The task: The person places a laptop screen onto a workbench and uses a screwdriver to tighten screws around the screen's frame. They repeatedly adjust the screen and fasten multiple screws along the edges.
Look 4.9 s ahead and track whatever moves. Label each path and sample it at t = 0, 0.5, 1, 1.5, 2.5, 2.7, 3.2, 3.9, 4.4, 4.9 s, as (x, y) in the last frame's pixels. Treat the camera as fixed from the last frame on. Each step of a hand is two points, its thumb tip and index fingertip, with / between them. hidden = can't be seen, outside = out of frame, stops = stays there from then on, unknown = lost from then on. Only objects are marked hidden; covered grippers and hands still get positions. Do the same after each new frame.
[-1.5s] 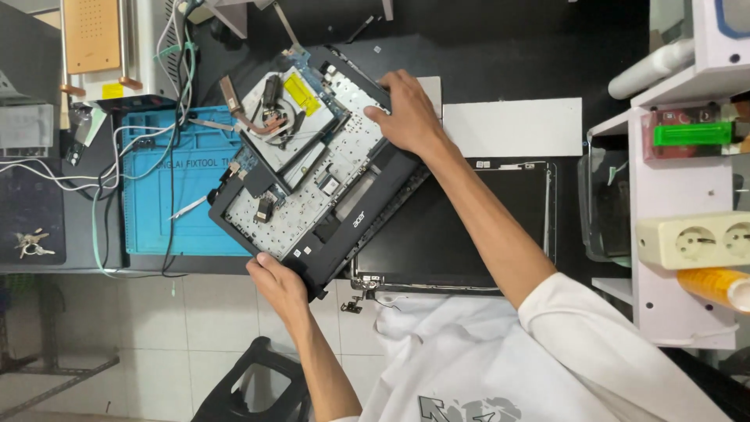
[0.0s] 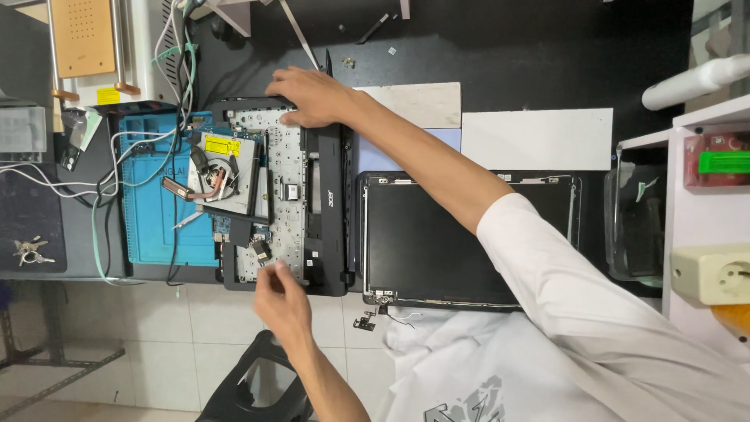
black laptop screen assembly: (457, 243) (463, 235) (456, 241) (449, 237) (449, 234) (450, 233) (452, 233) (449, 233) (450, 230) (457, 221)
left hand: (279, 264)/(286, 272) (424, 208)/(408, 175) (458, 232)/(454, 163) (457, 225)/(449, 165) (435, 221)/(401, 180) (437, 221)/(402, 180) (439, 223)/(404, 184) (438, 223)/(404, 184) (436, 224)/(401, 183) (439, 209)/(403, 168)
right hand: (285, 125)/(270, 94) (503, 158)/(513, 118) (530, 216)/(539, 159) (509, 236)/(525, 165) (536, 231)/(587, 177) (535, 232)/(583, 180) (535, 231)/(576, 182) (537, 230)/(577, 182) (538, 230)/(585, 176) (571, 194)/(606, 153)

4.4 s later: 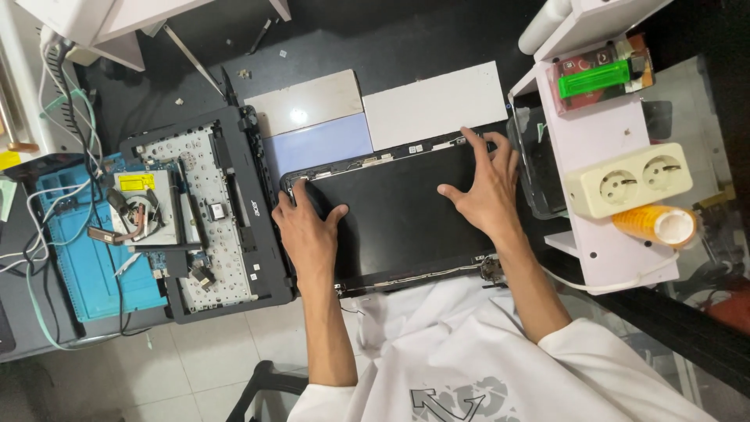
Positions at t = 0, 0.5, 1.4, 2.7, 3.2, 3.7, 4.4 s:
black laptop screen assembly: (396, 213) (399, 205) (387, 130) (387, 124) (394, 109) (386, 114) (377, 120)
left hand: (346, 210)/(299, 180) (344, 196)/(297, 166) (307, 110)/(279, 89) (315, 113)/(285, 85) (341, 84)/(309, 55) (353, 94)/(326, 66) (345, 145)/(329, 107)
right hand: (442, 192)/(465, 131) (460, 151)/(475, 105) (455, 72)/(462, 37) (417, 245)/(401, 209) (431, 241)/(418, 218) (394, 103)/(394, 57) (383, 166)/(372, 129)

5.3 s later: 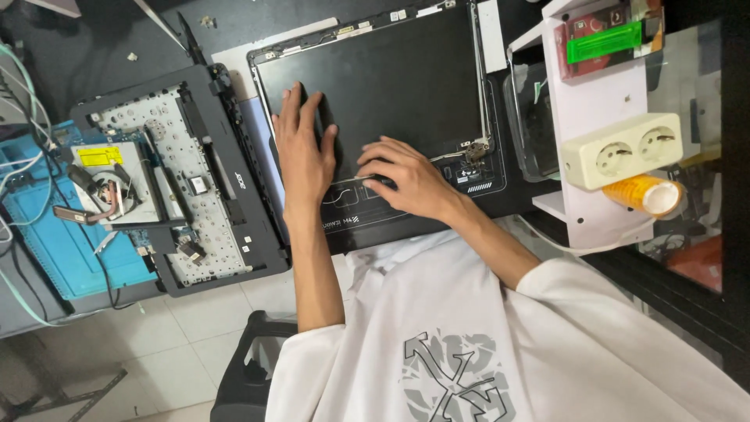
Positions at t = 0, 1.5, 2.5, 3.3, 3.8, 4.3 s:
black laptop screen assembly: (373, 91) (371, 110) (370, 101) stops
left hand: (332, 131)/(317, 97) (449, 169)/(446, 146) (465, 189)/(466, 169) (428, 151)/(432, 121) (392, 130)/(388, 104) (393, 127)/(389, 104)
right hand: (368, 184)/(364, 176) (482, 169)/(495, 152) (474, 180)/(480, 151) (450, 137)/(447, 120) (434, 113)/(430, 88) (484, 107)/(483, 91)

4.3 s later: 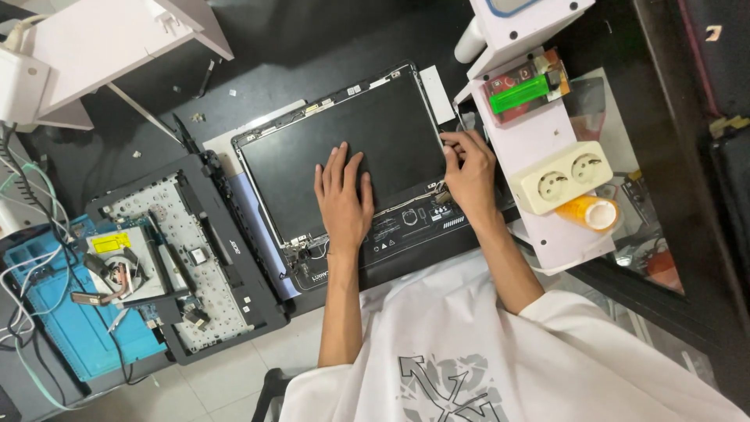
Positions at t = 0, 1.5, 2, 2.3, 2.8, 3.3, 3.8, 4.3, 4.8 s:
black laptop screen assembly: (340, 158) (336, 159) (334, 135) (327, 131) (329, 125) (330, 130) stops
left hand: (366, 175)/(360, 155) (358, 166)/(337, 136) (353, 135)/(341, 102) (348, 129)/(329, 97) (329, 127)/(310, 97) (329, 134)/(308, 107) (281, 172)/(279, 153) (267, 224)/(266, 218) (275, 223)/(268, 219)
right hand: (446, 149)/(443, 135) (446, 162)/(444, 143) (445, 145)/(442, 129) (422, 129)/(417, 102) (337, 125)/(328, 91) (337, 133)/(326, 97) (343, 130)/(331, 110) (306, 221)/(295, 214) (305, 223)/(296, 217)

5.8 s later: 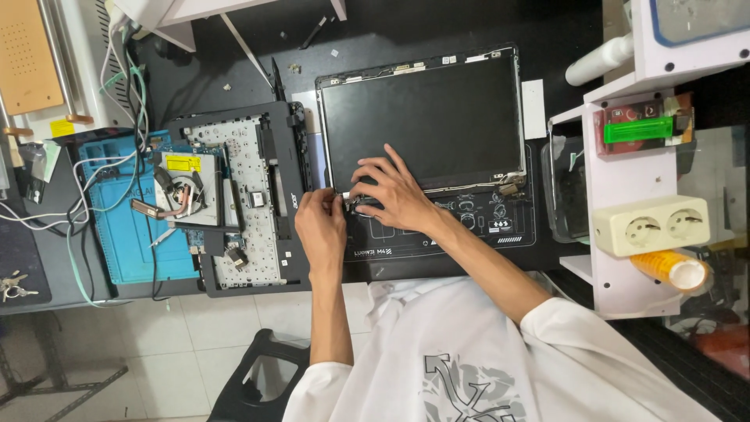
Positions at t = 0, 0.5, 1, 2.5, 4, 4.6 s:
left hand: (336, 198)/(331, 191) (335, 199)/(330, 191) (334, 199)/(329, 191) (376, 153)/(354, 121) (509, 214)/(503, 198) (503, 212)/(510, 189)
right hand: (360, 214)/(357, 199) (361, 213)/(358, 200) (359, 214)/(357, 204) (515, 124)/(518, 99) (518, 164)/(520, 141) (523, 171)/(520, 143)

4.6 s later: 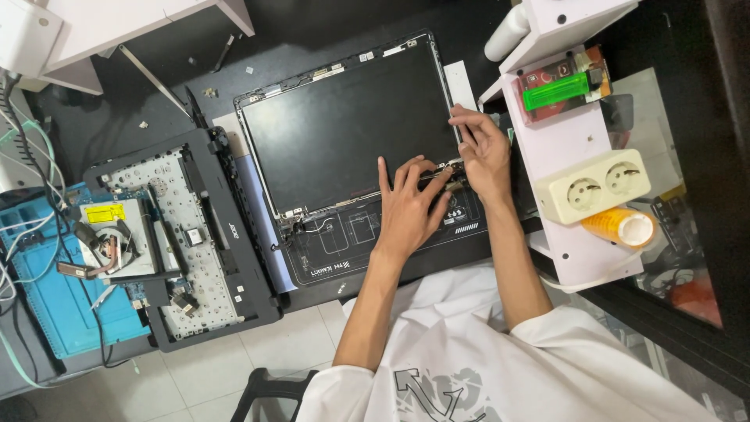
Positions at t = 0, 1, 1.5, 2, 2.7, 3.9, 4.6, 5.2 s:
left hand: (448, 196)/(450, 171) (442, 193)/(441, 173) (398, 197)/(397, 176) (377, 201)/(371, 164) (343, 198)/(341, 203) (279, 211)/(279, 208) (256, 221)/(197, 203) (225, 224)/(176, 196)
right hand: (464, 151)/(453, 123) (445, 147)/(431, 136) (426, 158)/(416, 141) (421, 155)/(413, 139) (395, 154)/(392, 134) (301, 185)/(315, 190) (303, 191)/(318, 190) (303, 192)/(317, 189)

